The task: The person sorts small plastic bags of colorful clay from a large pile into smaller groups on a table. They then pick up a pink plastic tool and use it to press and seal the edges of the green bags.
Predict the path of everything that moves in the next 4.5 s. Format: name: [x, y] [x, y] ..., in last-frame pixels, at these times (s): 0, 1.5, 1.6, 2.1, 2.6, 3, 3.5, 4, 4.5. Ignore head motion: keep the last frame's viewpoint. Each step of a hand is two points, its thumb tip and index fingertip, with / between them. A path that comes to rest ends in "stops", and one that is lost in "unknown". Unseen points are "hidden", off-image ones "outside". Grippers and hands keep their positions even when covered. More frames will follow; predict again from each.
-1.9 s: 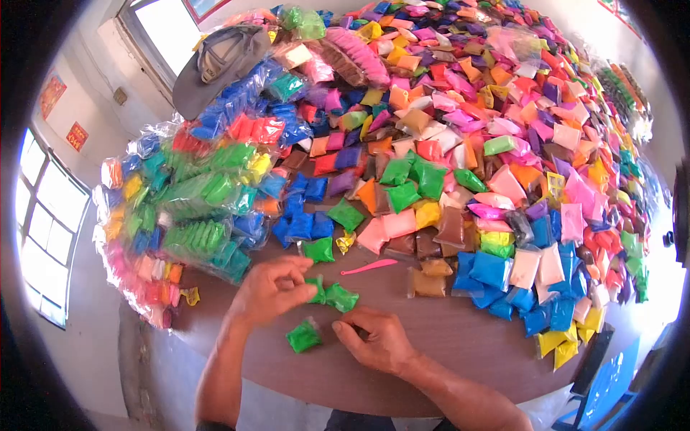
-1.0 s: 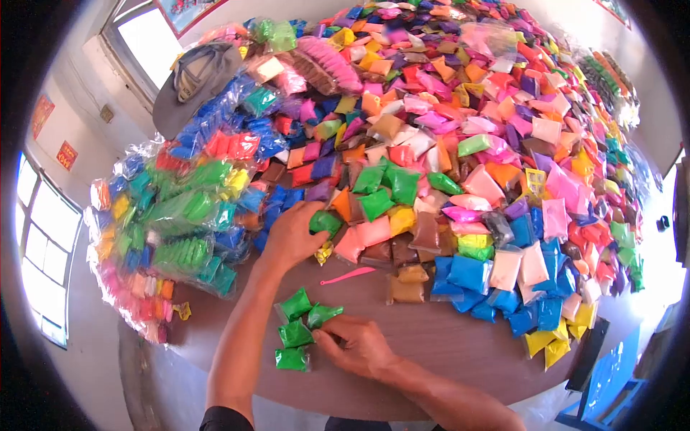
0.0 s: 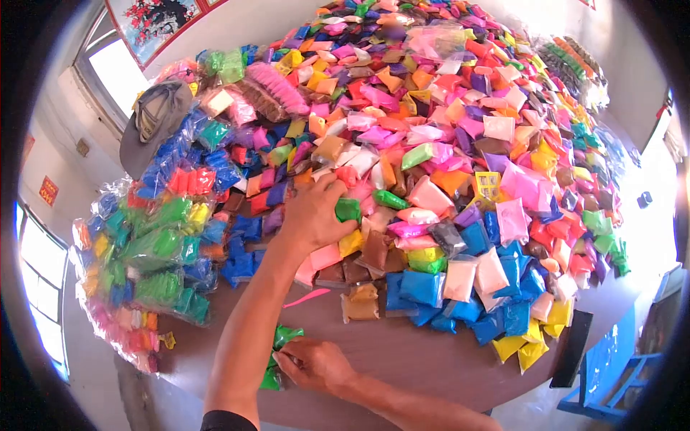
handful of green clay bags: [346, 209] [248, 312] [247, 307] [254, 315] stops
green clay bag: [390, 199] [390, 199] [390, 199] [390, 199] [352, 217] [250, 331] hidden hidden hidden
left hand: [351, 222]/[340, 191] [244, 322]/[227, 291] [240, 321]/[228, 290] [302, 261]/[294, 234] [349, 222]/[343, 210] [247, 321]/[245, 316] [265, 269]/[259, 260] [276, 283]/[269, 273] [246, 370]/[227, 349]
right hand: [280, 356]/[292, 358] [284, 341]/[293, 347] [284, 342]/[292, 349] [281, 345]/[292, 350] [283, 346]/[292, 350] [280, 347]/[293, 352] [282, 350]/[290, 351] [283, 351]/[294, 353] [283, 345]/[295, 351]

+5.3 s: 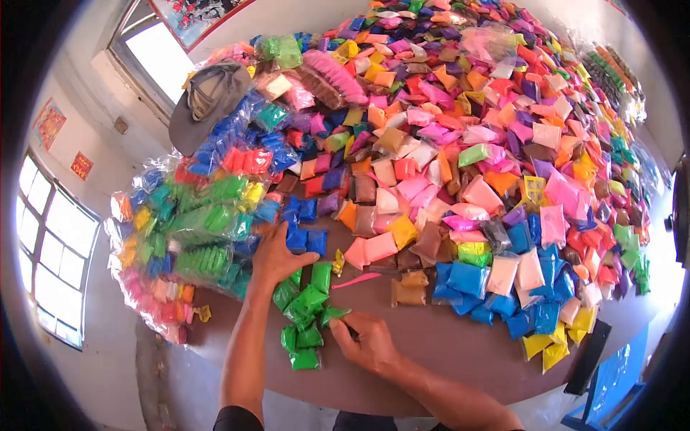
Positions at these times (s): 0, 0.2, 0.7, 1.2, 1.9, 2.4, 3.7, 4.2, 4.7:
handful of blue clay bags: [304, 228] [305, 226] [312, 212] [312, 219] [488, 348] [466, 345] stops
bunch of mixed clay bags: hidden hidden hidden hidden hidden [429, 172] [438, 147] [512, 74] [491, 86]
left hand: [313, 257]/[282, 222] [321, 254]/[287, 216] [323, 235]/[304, 198] [318, 231]/[312, 212] [483, 378]/[493, 333] [433, 302]/[416, 257] [393, 148]/[366, 151] [516, 44]/[477, 42] [369, 135]/[353, 122]
right hand: [334, 323]/[343, 329] [333, 324]/[341, 330] [331, 323]/[337, 329] [331, 324]/[339, 331] [327, 321]/[337, 328] [332, 329]/[338, 331] [486, 159]/[509, 133] [523, 60]/[517, 73] [546, 106]/[551, 117]

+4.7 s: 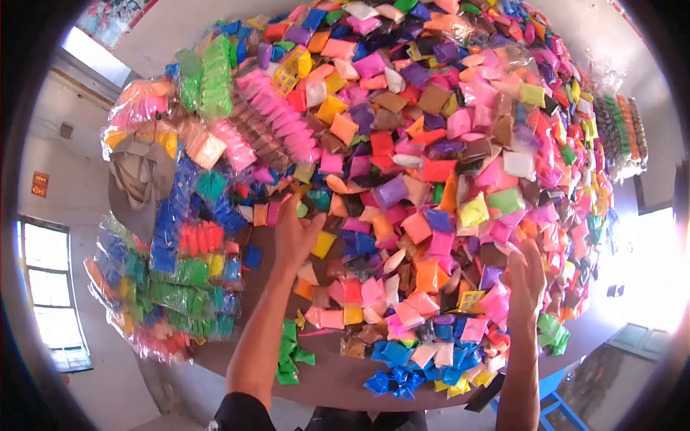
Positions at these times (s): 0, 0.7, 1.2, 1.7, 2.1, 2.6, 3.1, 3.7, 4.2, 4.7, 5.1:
teal clay bag: [319, 199] [336, 308] [374, 367] [388, 365] [381, 362] stops
purple clay bag: hidden [347, 306] [432, 338] [422, 382] [419, 363] [424, 348] [430, 305] [536, 169] hidden hidden hidden
bunch of mostly pink and orange clay bags: [388, 296] [388, 296] [388, 296] [388, 296] [388, 296] [382, 296] [426, 246] [503, 129] [498, 172] [498, 172] hidden
bunch of multicolored clay bags: hidden hidden hidden hidden hidden hidden hidden [420, 262] [420, 262] [420, 243] [483, 182]
left hand: [321, 215]/[303, 192] [327, 308]/[331, 298] [370, 365]/[373, 350] [385, 372]/[389, 358] [319, 314]/[286, 285] [361, 308]/[328, 268] [419, 262]/[406, 242] [473, 112]/[435, 49] [322, 259]/[295, 238] [411, 249]/[393, 219] [483, 149]/[451, 126]
right hand: [518, 255]/[523, 241] [426, 329]/[423, 319] [426, 346]/[430, 331] [431, 374]/[424, 368] [420, 359]/[421, 348] [427, 343]/[440, 330] [460, 274]/[438, 270] [571, 138]/[530, 139] [493, 269]/[515, 242] [433, 260]/[432, 255] [528, 189]/[500, 177]

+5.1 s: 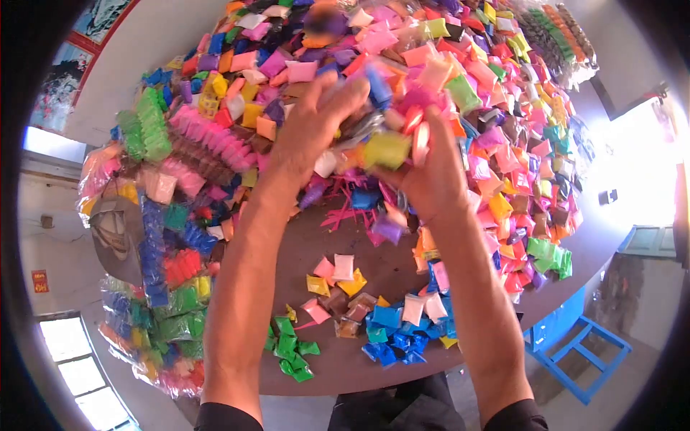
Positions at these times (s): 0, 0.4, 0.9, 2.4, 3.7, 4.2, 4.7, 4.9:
bunch of multicolored clay bags: [383, 124] [365, 140] hidden hidden hidden hidden hidden hidden
handful of assorted clay bags: hidden [272, 204] [337, 168] [330, 202] hidden hidden hidden hidden
handful of peach, yellow and brown clay bags: [339, 291] [339, 291] [339, 291] [339, 291] [339, 291] [361, 272] [361, 274] [356, 275]
left hand: [353, 92]/[337, 86] [243, 213]/[234, 216] [336, 175]/[314, 157] [238, 222]/[227, 220] [321, 268]/[305, 245] [366, 291]/[338, 254] [350, 334]/[331, 299] [360, 317]/[346, 287]
right hand: [431, 112]/[403, 113] [424, 197]/[438, 185] [413, 251]/[422, 234] [403, 299]/[400, 292] [407, 339]/[404, 333] [403, 353]/[401, 348] [417, 355]/[413, 351] [422, 357]/[419, 353]

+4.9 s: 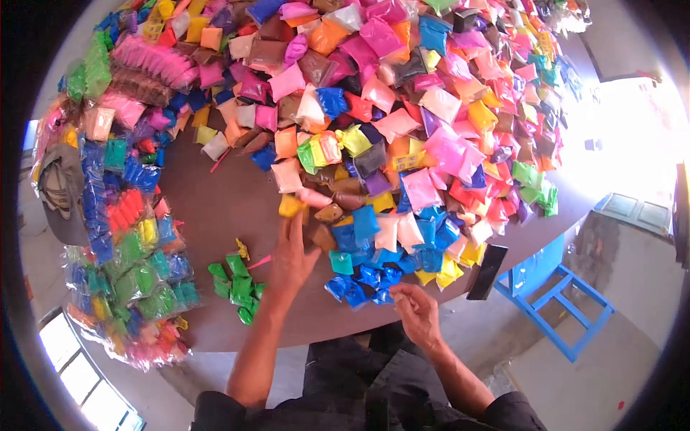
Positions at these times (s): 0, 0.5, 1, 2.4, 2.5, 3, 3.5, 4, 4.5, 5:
pale green clay bag: hidden hidden hidden hidden hidden [207, 15] [216, 39] [392, 189] [442, 241] [477, 247]
left hand: [319, 248]/[300, 211] [305, 262]/[293, 243] [310, 256]/[304, 241] [220, 96]/[215, 85] [222, 68]/[218, 54] [204, 23]/[197, 23] [204, 43]/[216, 46] [379, 184]/[379, 180] [431, 234]/[430, 228] [475, 235]/[468, 235]
right hand: [396, 296]/[392, 291] [406, 307]/[404, 301] [410, 301]/[411, 297] [445, 201]/[442, 191] [455, 185]/[451, 174] [453, 165]/[451, 159] [422, 68]/[417, 58] [503, 116]/[497, 108] [503, 227]/[499, 217] [491, 233]/[476, 236]

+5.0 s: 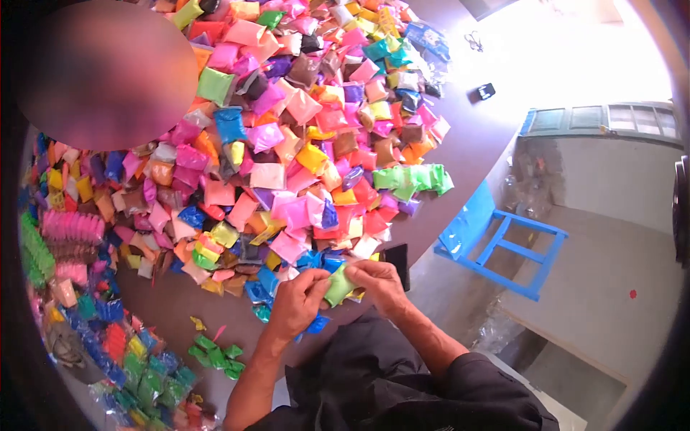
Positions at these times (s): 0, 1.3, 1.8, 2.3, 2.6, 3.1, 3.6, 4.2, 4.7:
light green clay bag: hidden hidden [38, 181] [37, 172] [46, 168] [38, 189] [61, 232] [113, 289] hidden
green clay bag: hidden [43, 130] [43, 130] [43, 130] [43, 130] [43, 130] hidden [112, 256] [214, 358]
left hand: [327, 283]/[327, 280] [80, 233]/[78, 232] [43, 188]/[37, 190] [37, 181]/[34, 183] [38, 178]/[40, 183] unknown
right hand: [349, 269]/[341, 271] [229, 126]/[225, 92] [175, 119]/[169, 81] [181, 119]/[173, 81] [183, 119]/[176, 80] [185, 119]/[179, 81] [187, 119]/[183, 82] [180, 114]/[169, 84] [179, 111]/[164, 89]

